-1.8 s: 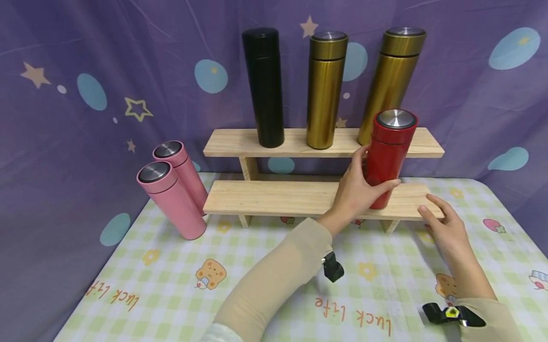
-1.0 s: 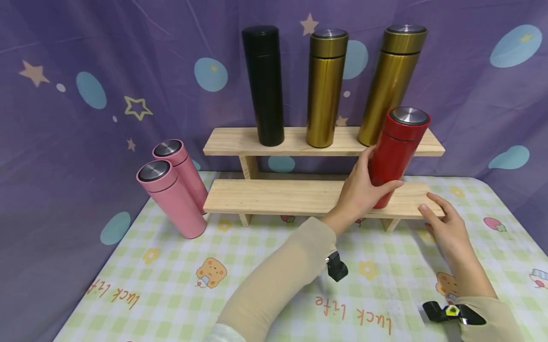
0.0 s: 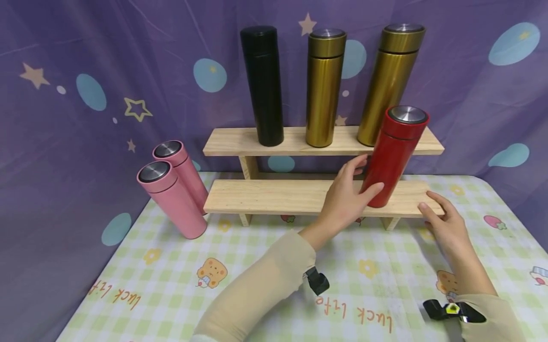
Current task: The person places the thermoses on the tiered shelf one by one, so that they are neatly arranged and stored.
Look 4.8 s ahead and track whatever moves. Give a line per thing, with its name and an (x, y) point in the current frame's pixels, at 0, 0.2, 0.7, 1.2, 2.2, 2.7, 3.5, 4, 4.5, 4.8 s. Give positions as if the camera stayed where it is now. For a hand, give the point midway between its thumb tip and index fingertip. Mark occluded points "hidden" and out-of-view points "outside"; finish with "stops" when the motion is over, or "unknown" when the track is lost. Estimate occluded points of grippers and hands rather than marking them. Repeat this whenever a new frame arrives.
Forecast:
left hand: (368, 168) (361, 172) (344, 177) (322, 180) (266, 192) (240, 209) (201, 219) (177, 221) (164, 220) (158, 220)

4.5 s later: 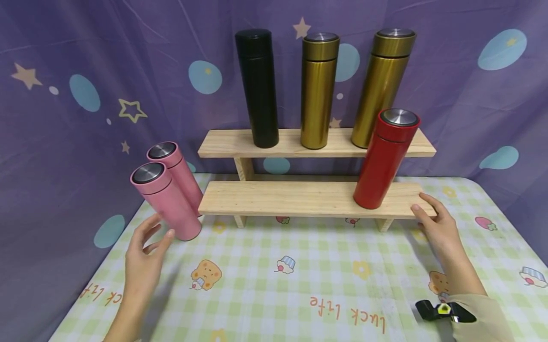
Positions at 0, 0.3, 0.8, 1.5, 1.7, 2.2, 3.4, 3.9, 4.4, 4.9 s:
pink thermos: (168, 202) (168, 202) (168, 202) (168, 202) (168, 203) (168, 202) (156, 206) (152, 205) (154, 203) (169, 199)
left hand: (158, 222) (152, 222) (150, 216) (159, 208) (162, 208) (165, 207) (157, 212) (153, 212) (157, 210) (172, 206)

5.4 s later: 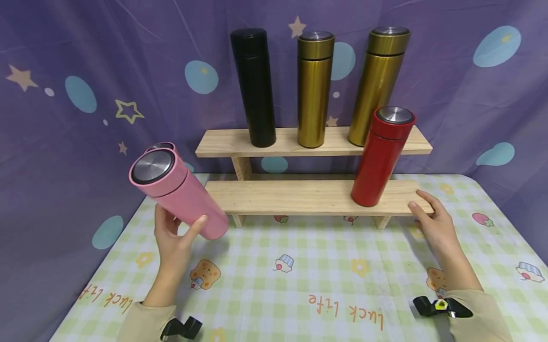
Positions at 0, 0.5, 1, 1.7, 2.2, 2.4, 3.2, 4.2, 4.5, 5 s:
pink thermos: (182, 196) (200, 190) (218, 184) (254, 178) (279, 177) (288, 176) (307, 162) (316, 156) (317, 156) (321, 155)
left hand: (185, 205) (202, 199) (219, 193) (253, 188) (276, 187) (284, 186) (301, 171) (309, 161) stops

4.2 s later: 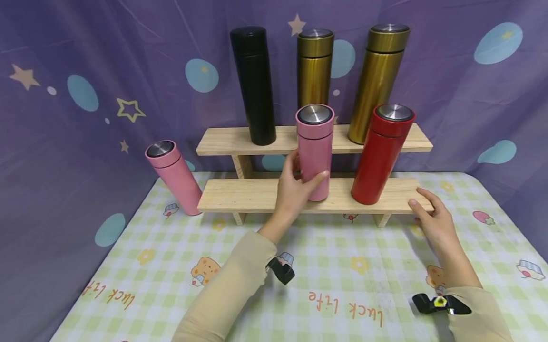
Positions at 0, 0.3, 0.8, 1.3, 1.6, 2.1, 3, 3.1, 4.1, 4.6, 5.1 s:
left hand: (308, 159) (309, 159) (311, 158) (312, 158) (308, 160) (295, 164) (264, 172) (262, 173) (223, 188) (204, 198) (186, 203)

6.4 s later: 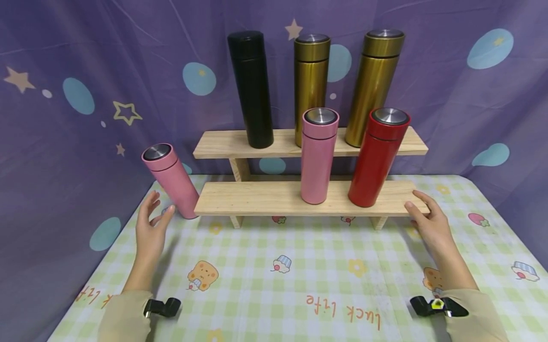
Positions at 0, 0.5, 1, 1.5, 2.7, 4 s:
left hand: (156, 200) (160, 192) (165, 186) (168, 184) (170, 183) (162, 187)

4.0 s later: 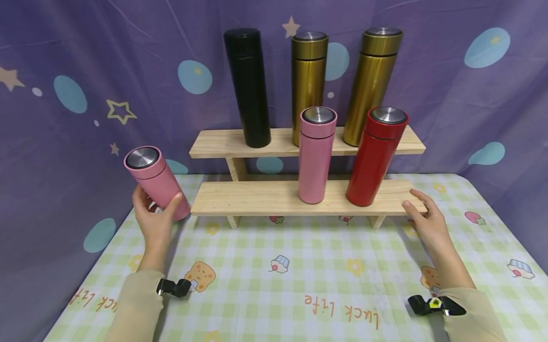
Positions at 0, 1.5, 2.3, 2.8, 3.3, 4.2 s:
pink thermos: (159, 184) (140, 183) (149, 181) (160, 176) (173, 171) (200, 166)
left hand: (157, 187) (140, 188) (150, 187) (162, 182) (174, 176) (198, 171)

